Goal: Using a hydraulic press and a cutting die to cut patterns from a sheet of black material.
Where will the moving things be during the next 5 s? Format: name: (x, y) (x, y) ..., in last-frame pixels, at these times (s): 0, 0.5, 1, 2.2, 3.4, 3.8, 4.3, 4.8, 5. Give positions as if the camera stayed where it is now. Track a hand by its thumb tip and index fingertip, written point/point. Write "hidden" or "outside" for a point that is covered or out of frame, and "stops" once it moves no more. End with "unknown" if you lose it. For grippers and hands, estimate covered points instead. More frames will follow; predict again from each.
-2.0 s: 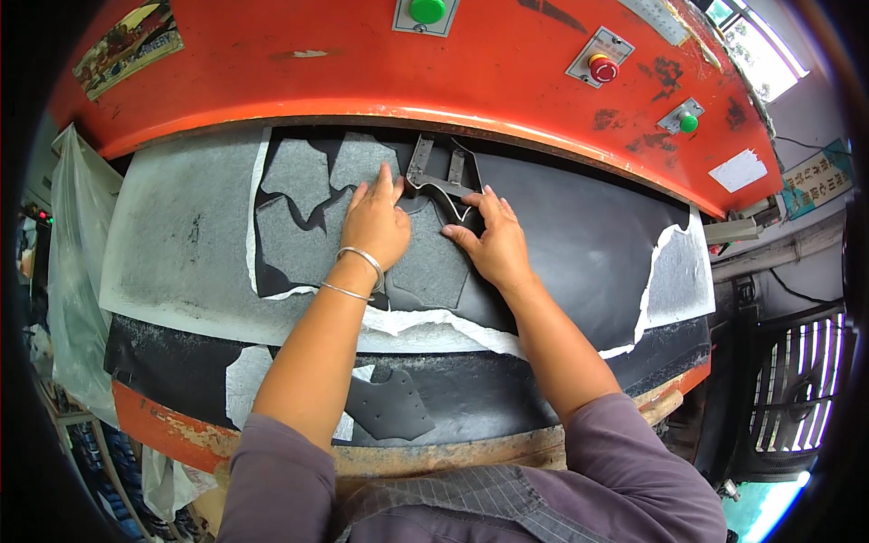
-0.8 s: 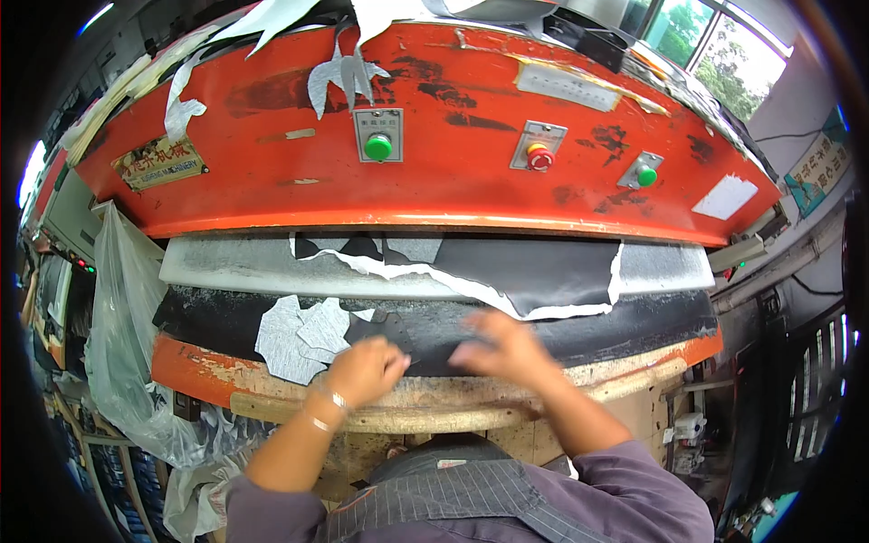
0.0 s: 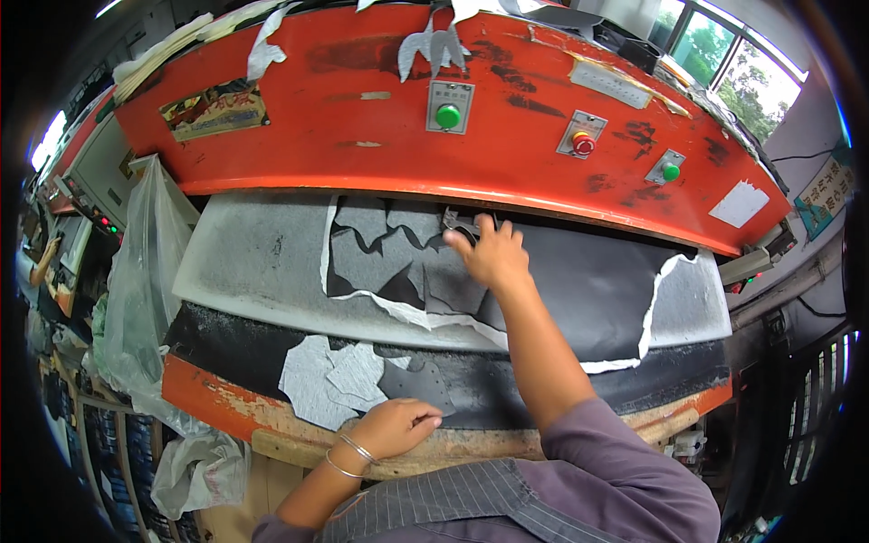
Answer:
metal cutting die: (468, 223) (470, 313) (528, 282) (519, 289) (532, 263) (527, 290) (544, 382) (557, 267) (527, 245)
sliding press table with cutting board: (448, 346) (448, 346) (448, 346) (448, 346) (496, 316) (482, 362) stops
left hand: (438, 424)/(438, 415) (443, 348)/(420, 287) (435, 345)/(430, 298) (484, 307)/(482, 267) (516, 397)/(509, 399) (526, 410)/(526, 401) (534, 397)/(523, 333) (477, 383)/(468, 348) (488, 334)/(485, 307)
right hand: (445, 240)/(483, 223) (465, 317)/(466, 306) (540, 310)/(543, 311) (514, 332)/(530, 301) (530, 421)/(527, 397) (504, 307)/(534, 268) (564, 394)/(533, 355) (565, 298)/(558, 293) (552, 267)/(534, 269)

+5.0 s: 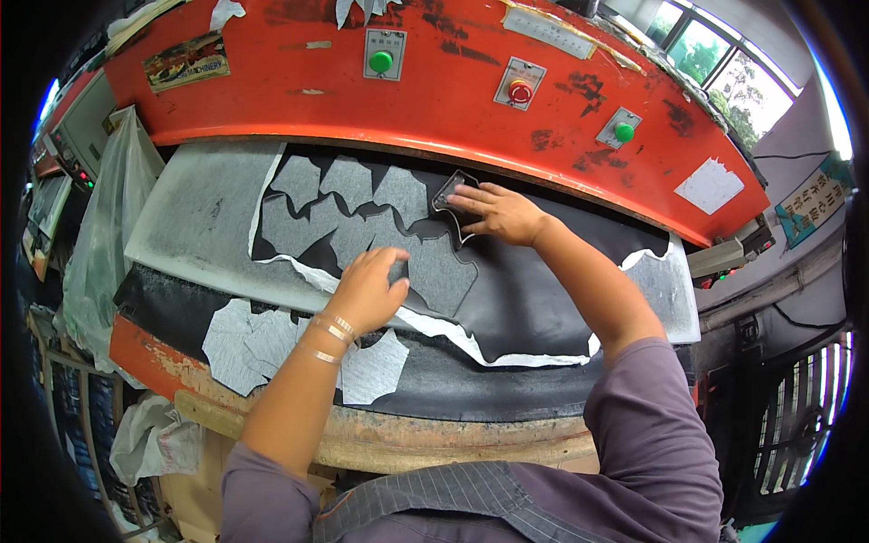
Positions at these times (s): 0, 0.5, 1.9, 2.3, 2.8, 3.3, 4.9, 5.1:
metal cutting die: (459, 204) (463, 198) hidden hidden (453, 213) (481, 285) (555, 370) (555, 370)
black leather sheet with white edge: (478, 258) (478, 258) (478, 258) (478, 258) (478, 258) (478, 258) (499, 253) (496, 251)
sliding press table with cutting board: (407, 333) (407, 333) (407, 333) (427, 293) (454, 341) stops
left hand: (403, 284)/(402, 256) (423, 227)/(420, 191) (428, 286)/(415, 295) (428, 394)/(423, 395) (424, 419)/(422, 415) (422, 349)/(414, 297) (506, 241)/(499, 217) (504, 217)/(496, 196)
right hand: (486, 228)/(468, 230) (460, 244)/(476, 217) (509, 283)/(518, 252) (443, 416)/(443, 394) (437, 225)/(477, 209) (472, 260)/(467, 260) (606, 249)/(609, 237) (608, 235)/(611, 224)

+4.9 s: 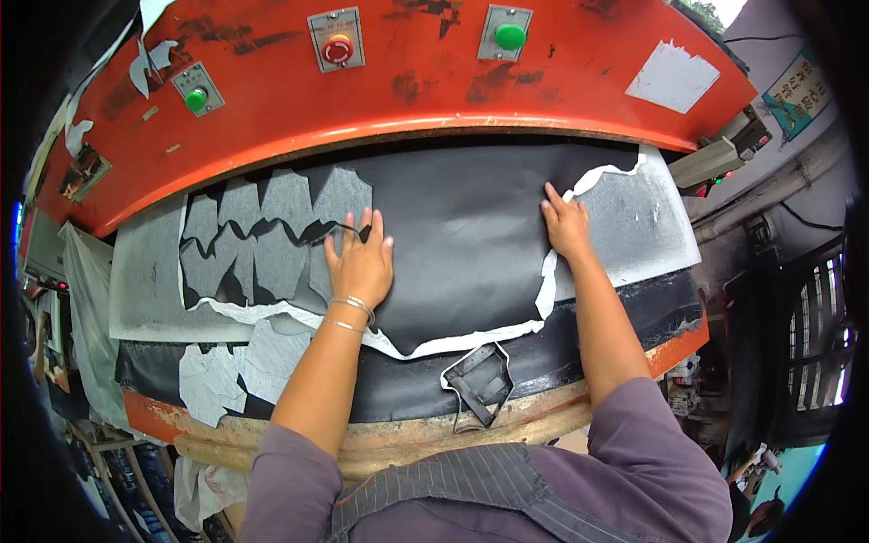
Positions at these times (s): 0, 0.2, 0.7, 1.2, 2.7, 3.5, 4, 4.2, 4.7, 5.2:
metal cutting die: (478, 384) (478, 384) (479, 398) (422, 304) (373, 247) (373, 247) (373, 247) (372, 256) (439, 406) (429, 425)
black leather sheet with white edge: (407, 244) (407, 241) (395, 249) (391, 267) stops
sliding press table with cutting board: (414, 346) (414, 346) (414, 346) (414, 346) (414, 346) (373, 293) (398, 300) (397, 349) stops
left hand: (388, 244)/(376, 216) (384, 212)/(373, 188) (378, 237)/(361, 203) (357, 285)/(345, 278) (319, 282)/(309, 257) (360, 403)/(358, 401) (376, 410)/(369, 413) (352, 333)/(345, 314) (444, 437)/(419, 368) (437, 447)/(412, 395)
right hand: (543, 204)/(547, 186) (545, 184)/(549, 166) (466, 381)/(452, 369) (445, 273)/(454, 271) (428, 279)/(465, 219) (391, 421)/(381, 377) (416, 431)/(422, 405) (368, 307)/(379, 248) (445, 444)/(437, 367) (431, 442)/(438, 398)

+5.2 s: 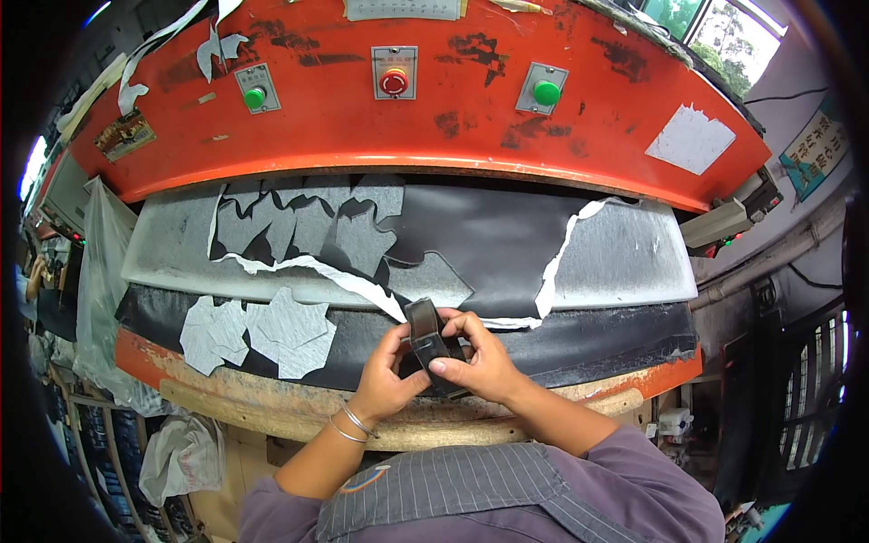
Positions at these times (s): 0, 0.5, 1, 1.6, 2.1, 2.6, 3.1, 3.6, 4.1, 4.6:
metal cutting die: (434, 346) (425, 375) (478, 238) (456, 218) (436, 226) (433, 219) (432, 221) (426, 217) (415, 219) (414, 220)
left hand: (436, 375)/(422, 326) (422, 389)/(420, 367) (394, 267)/(380, 246) (395, 268)/(395, 255) (393, 253)/(390, 222) (388, 213)/(394, 186) (383, 214)/(388, 188) (376, 235)/(379, 205) (376, 231)/(379, 196) (375, 253)/(382, 224)
right hand: (433, 367)/(444, 333) (426, 393)/(420, 364) (496, 266)/(481, 262) (472, 249)/(480, 221) (457, 265)/(470, 220) (451, 261)/(469, 218) (446, 206)/(447, 195) (446, 218)/(453, 218) (410, 261)/(433, 233) (415, 262)/(438, 236)

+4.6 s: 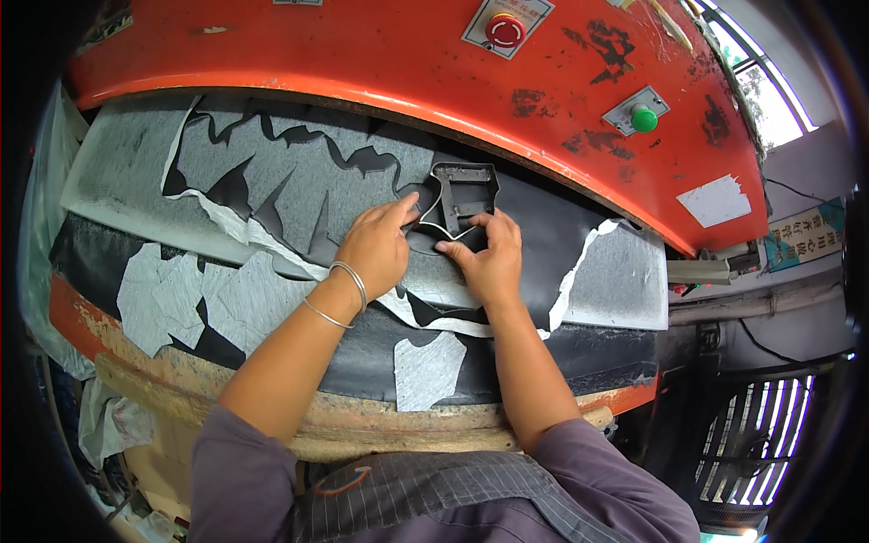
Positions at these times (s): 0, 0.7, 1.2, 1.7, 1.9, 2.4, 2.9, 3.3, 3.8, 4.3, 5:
metal cutting die: (459, 201) (481, 203) (473, 200) (471, 205) (476, 206) (475, 198) (518, 176) (500, 166) (484, 158) (474, 153) (500, 138)
sliding press table with cutting board: (369, 307) (369, 307) (369, 307) (369, 307) (369, 307) (369, 307) (369, 307) (369, 307) (408, 239) (386, 248) (386, 248)
left hand: (396, 231)/(415, 196) (399, 218)/(416, 189) (412, 179)/(425, 148) (403, 176)/(413, 140) (412, 185)/(423, 147) (410, 179)/(426, 148) (281, 16)/(287, 27) (351, 192)/(329, 213) (422, 360)/(407, 362) (441, 211)/(451, 186) (436, 246)/(429, 220)
right hand: (440, 250)/(475, 224) (484, 253)/(498, 206) (477, 254)/(508, 200) (479, 256)/(511, 199) (484, 262)/(517, 210) (482, 252)/(512, 204) (707, 157)/(730, 155) (543, 230)/(556, 201) (455, 387)/(458, 358) (466, 192)/(471, 155) (495, 166)/(501, 150)

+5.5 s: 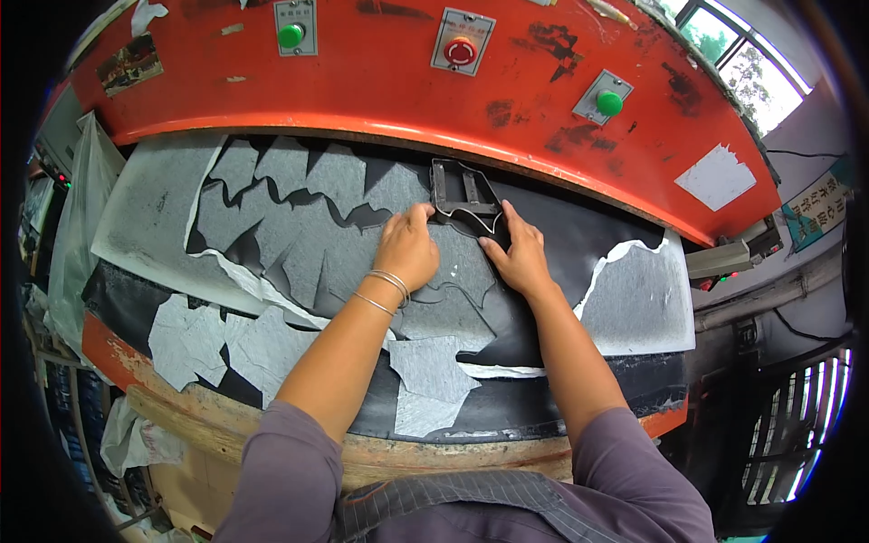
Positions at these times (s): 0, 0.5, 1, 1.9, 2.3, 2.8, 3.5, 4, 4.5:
metal cutting die: (466, 197) (461, 196) (464, 227) (464, 227) (464, 227) (468, 218) (585, 346) (548, 346) (541, 344)
sliding press table with cutting board: (387, 350) (387, 350) (387, 350) (413, 321) (429, 378) stops
grey-backed cut leather piece: (430, 407) (430, 407) (430, 407) (430, 407) (457, 456) (458, 491) (458, 491) (458, 491) hidden
grey-backed cut leather piece: (430, 367) (430, 367) (430, 367) (430, 367) (430, 367) (356, 435) stops
left hand: (427, 239)/(426, 210) (423, 238)/(424, 216) (314, 139)/(317, 146) (442, 464)/(432, 462) (436, 476)/(412, 440) (336, 448)/(300, 417) (396, 399)/(371, 363) (494, 374)/(495, 347) (497, 306)/(477, 302)
right hand: (481, 244)/(505, 202) (476, 240)/(503, 201) (584, 172)/(620, 156) (449, 490)/(454, 461) (487, 399)/(484, 357) (476, 264)/(477, 218) (574, 352)/(582, 346) (568, 380)/(579, 336) (559, 381)/(575, 312)

